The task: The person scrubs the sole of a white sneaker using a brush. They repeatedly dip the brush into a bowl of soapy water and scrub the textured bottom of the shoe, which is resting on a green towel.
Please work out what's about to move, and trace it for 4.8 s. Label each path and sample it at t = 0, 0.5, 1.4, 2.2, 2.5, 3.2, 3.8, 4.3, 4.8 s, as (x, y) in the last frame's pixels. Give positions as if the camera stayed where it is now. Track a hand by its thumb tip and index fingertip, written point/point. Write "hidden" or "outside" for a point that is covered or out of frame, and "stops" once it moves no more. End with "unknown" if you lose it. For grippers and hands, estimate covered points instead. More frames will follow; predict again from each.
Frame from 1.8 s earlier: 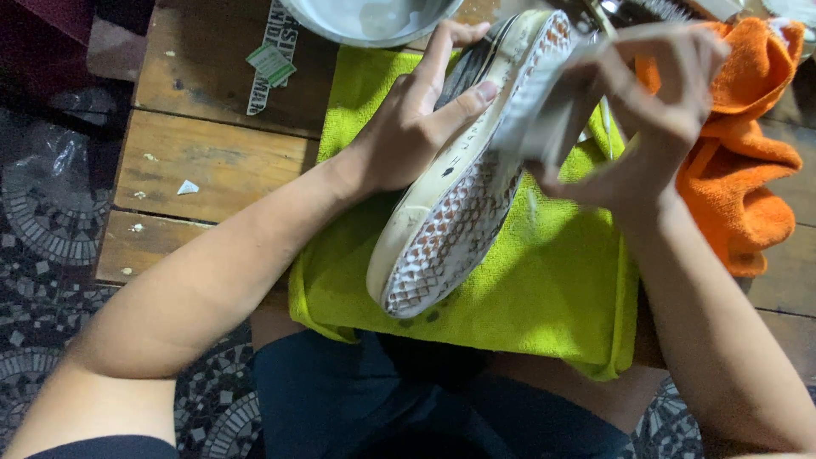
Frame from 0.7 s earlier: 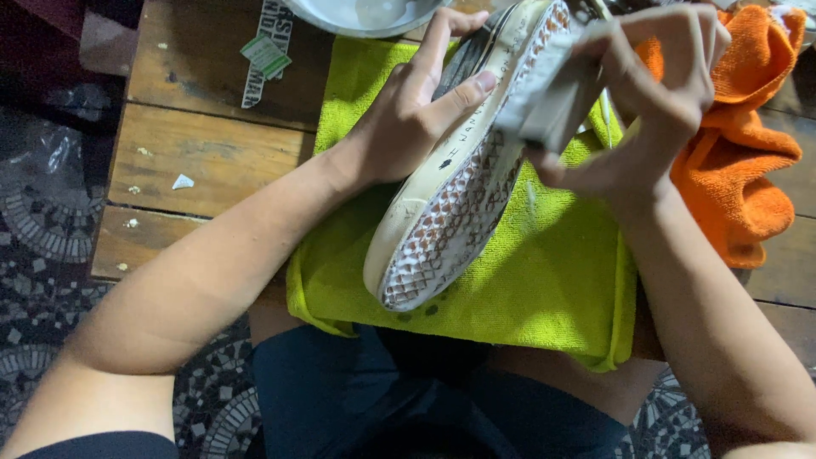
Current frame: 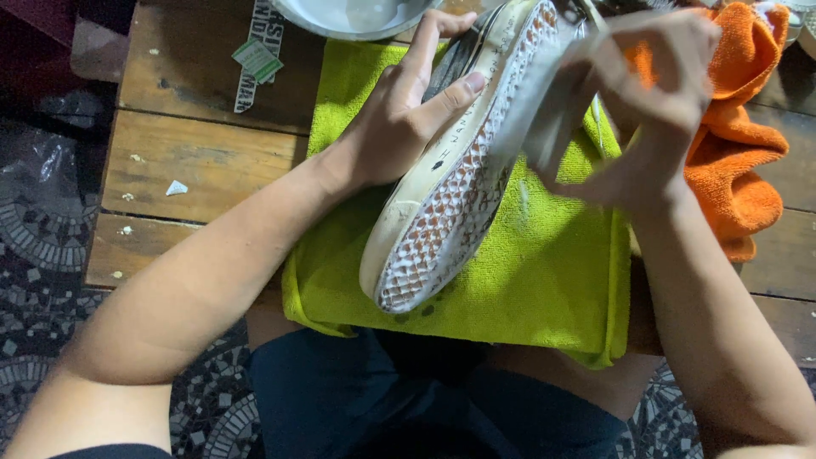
white-bristled scrub brush: (546, 112) (552, 117) (492, 237) (488, 259) (489, 259) (488, 221) (450, 267) (451, 274) (474, 239)
left hand: (478, 78)/(475, 33) (477, 80)/(472, 36) (480, 86)/(476, 38) (482, 94)/(475, 38) (480, 93)/(476, 50) (480, 90)/(465, 20) (476, 84)/(466, 34) stops
right hand: (528, 141)/(570, 60) (519, 180)/(559, 73) (474, 280)/(515, 204) (454, 302)/(506, 245) (458, 300)/(506, 247) (464, 260)/(505, 191) (454, 332)/(467, 239) (457, 321)/(472, 229) (490, 254)/(501, 183)

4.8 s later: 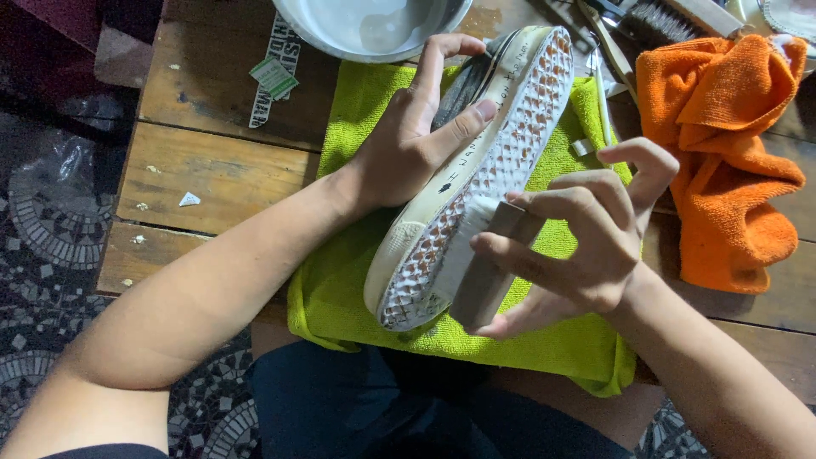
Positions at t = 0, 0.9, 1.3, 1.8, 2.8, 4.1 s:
white-bristled scrub brush: (482, 263) (554, 123) (573, 82) (551, 150) (566, 178) (561, 125)
right hand: (497, 279)/(510, 208) (539, 184)/(566, 82) (552, 126)/(598, 34) (536, 202)/(561, 112) (574, 240)/(563, 164) (525, 174)/(600, 93)

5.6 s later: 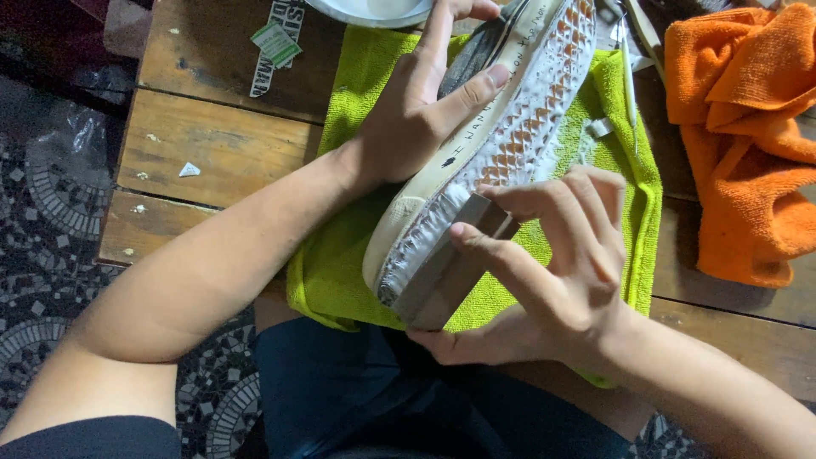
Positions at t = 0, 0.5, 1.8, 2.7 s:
white-bristled scrub brush: (441, 259) (474, 205) (568, 105) (572, 260)
left hand: (500, 74)/(495, 19) (497, 77)/(493, 23) (500, 73)/(492, 21) (498, 73)/outside
right hand: (423, 324)/(470, 208) (458, 259)/(508, 167) (555, 155)/(616, 73) (545, 306)/(585, 247)

